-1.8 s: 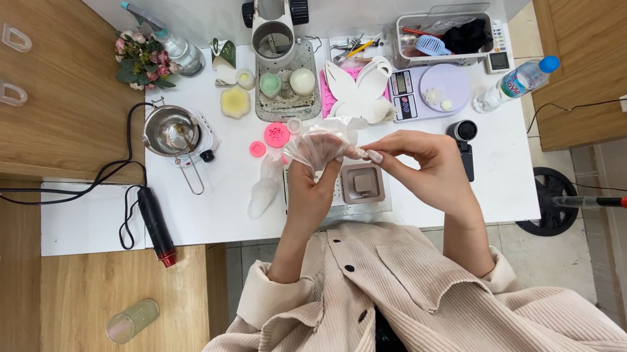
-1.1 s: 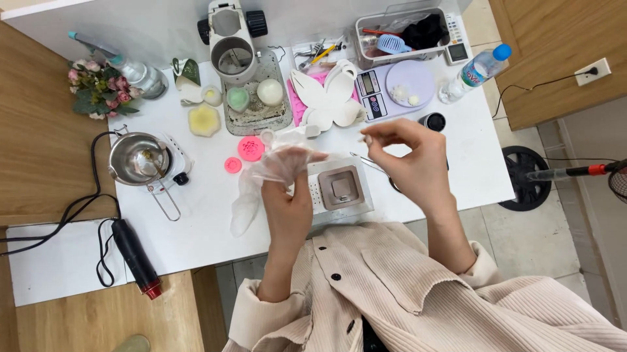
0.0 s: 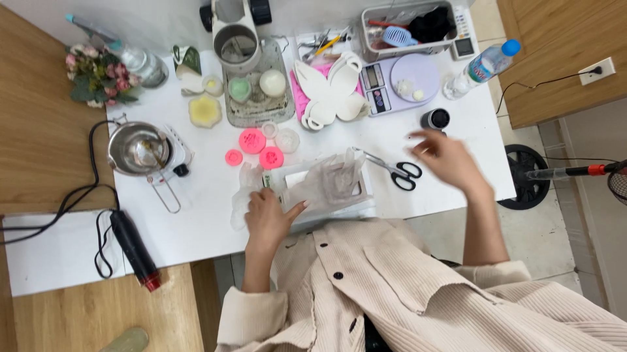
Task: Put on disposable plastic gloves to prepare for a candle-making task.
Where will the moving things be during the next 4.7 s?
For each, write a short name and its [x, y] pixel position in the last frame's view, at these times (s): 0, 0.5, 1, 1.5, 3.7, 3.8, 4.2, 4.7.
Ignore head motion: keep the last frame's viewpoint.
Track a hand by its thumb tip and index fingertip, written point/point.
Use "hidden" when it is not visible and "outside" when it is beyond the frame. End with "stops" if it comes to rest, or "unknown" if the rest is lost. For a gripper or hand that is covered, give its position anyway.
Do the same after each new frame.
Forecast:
clear water bottle with blue cap: [482, 69] [476, 75] [511, 53] [455, 70] hidden hidden hidden hidden
left hand: [307, 204]/[279, 197] [365, 216]/[345, 157] [405, 237]/[399, 157] [439, 134]/[406, 20] unknown
right hand: [412, 152]/[411, 137] [478, 61]/[505, 48] [522, 25]/[543, 29] [475, 71]/[464, 38] unknown

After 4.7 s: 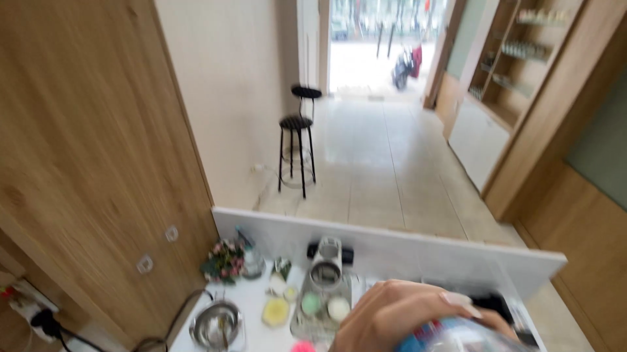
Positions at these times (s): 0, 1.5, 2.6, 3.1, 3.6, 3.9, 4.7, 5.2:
clear water bottle with blue cap: [456, 339] outside outside [556, 349] [529, 335] [518, 330] stops
left hand: [457, 346]/[437, 309] outside outside outside outside outside outside outside
right hand: outside/[505, 346] outside [555, 348]/outside [569, 335]/[595, 340] [549, 328]/[573, 316] outside outside outside

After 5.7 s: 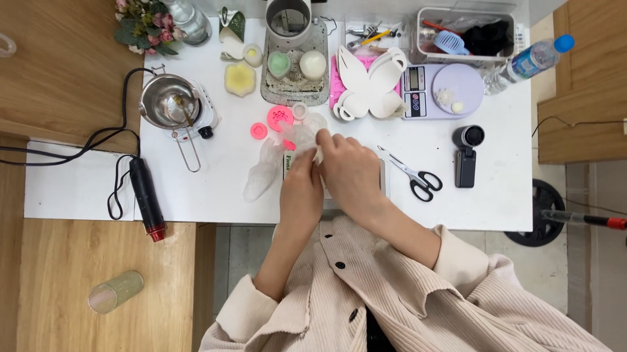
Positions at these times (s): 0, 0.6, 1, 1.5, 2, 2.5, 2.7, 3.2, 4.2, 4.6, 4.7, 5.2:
translucent disposable glove: [306, 132] [330, 128] [320, 119] [320, 114] [327, 108] [306, 104] [305, 101] [327, 102] [339, 126] [342, 127] [347, 127] [332, 116]
left hand: [314, 163]/[315, 155] [318, 143]/[323, 135] [308, 130]/[317, 120] [314, 120]/[326, 116] [315, 115]/[332, 120] [297, 99]/[310, 91] [286, 94]/[306, 79] [307, 111]/[323, 95] [305, 118]/[352, 108] [296, 125]/[361, 103] [294, 126]/[360, 99] [284, 123]/[324, 74]
right hand: [326, 159]/[325, 142] [316, 164]/[326, 152] [322, 150]/[334, 139] [317, 157]/[328, 156] [322, 137]/[331, 132] [312, 151]/[318, 151] [308, 149]/[313, 147] [341, 143]/[353, 141] [389, 88]/[376, 84] [397, 90]/[384, 75] [399, 91]/[388, 66] [400, 100]/[412, 47]

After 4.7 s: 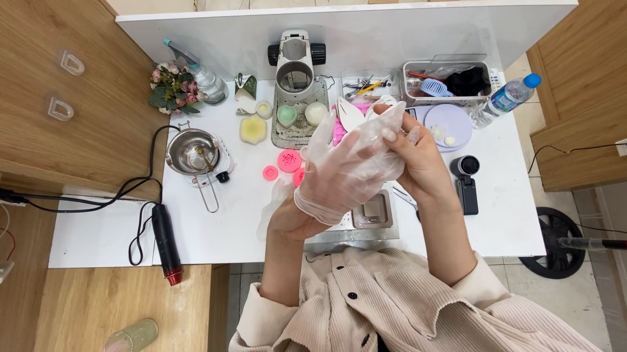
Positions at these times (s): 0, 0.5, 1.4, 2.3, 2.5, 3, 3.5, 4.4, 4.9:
translucent disposable glove: [347, 163] [333, 155] [307, 132] [317, 42] [326, 30] [322, 37] [321, 47] [324, 25] outside
left hand: [304, 160]/[357, 137] [296, 158]/[324, 119] [305, 131]/[326, 126] [325, 20]/[308, 16] [325, 10]/[321, 8] [328, 12]/[295, 26] [321, 22]/[293, 38] [332, 1]/outside outside
right hand: [388, 127]/[377, 110] [390, 135]/[394, 94] [333, 163]/[335, 153] [344, 104]/[349, 105] [350, 94]/[351, 90] [343, 84]/[365, 55] [348, 91]/[358, 51] [352, 93]/[359, 106] [382, 51]/[385, 46]

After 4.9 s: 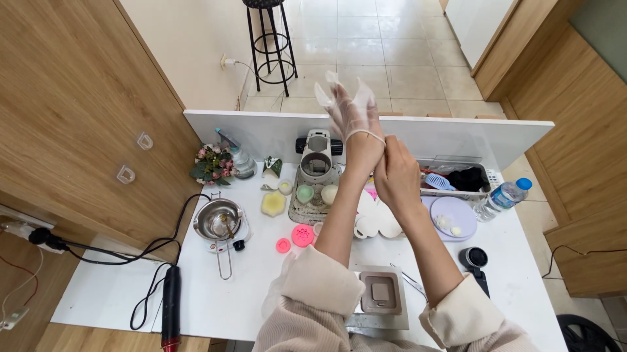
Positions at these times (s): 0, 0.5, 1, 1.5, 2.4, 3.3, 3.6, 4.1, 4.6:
translucent disposable glove: [352, 110] [351, 118] [347, 163] [346, 182] [345, 182] [333, 179] [314, 172] [324, 166] [333, 177]
left hand: [372, 103]/[345, 86] [344, 98]/[343, 85] [303, 139]/[356, 114] [298, 160]/[356, 133] [304, 163]/[354, 133] [290, 161]/[337, 130] [270, 157]/[299, 122] [300, 149]/[316, 131] [322, 155]/[330, 155]
right hand: [382, 152]/[384, 148] [360, 168]/[366, 171] [397, 140]/[411, 124] [395, 140]/[372, 148] [402, 138]/[396, 142] [386, 157]/[384, 166] [364, 200]/[372, 183] [355, 200]/[358, 195] [350, 215]/[363, 205]

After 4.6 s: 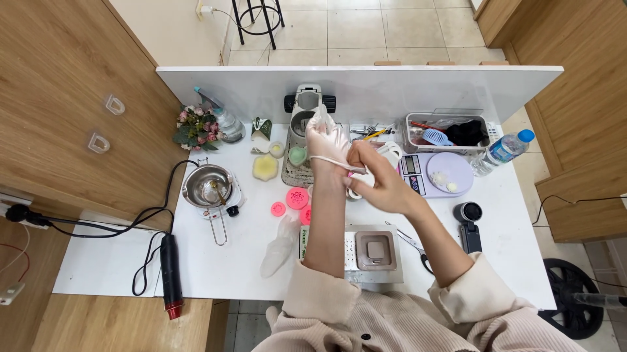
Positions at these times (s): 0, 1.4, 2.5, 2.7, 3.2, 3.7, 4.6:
translucent disposable glove: [326, 140] [321, 113] [324, 122] [331, 129] [350, 110] [336, 118] [340, 122]
left hand: [313, 117]/[321, 116] [326, 84]/[301, 83] [280, 85]/[324, 62] [286, 91]/[324, 56] [382, 88]/[362, 43] [357, 108]/[345, 80] [316, 80]/[349, 68]
right hand: [346, 180]/[359, 169] [348, 147]/[355, 148] [351, 192]/[357, 195] [356, 209]/[365, 213] [366, 169]/[387, 144] [370, 155]/[376, 144] [354, 174]/[370, 172]

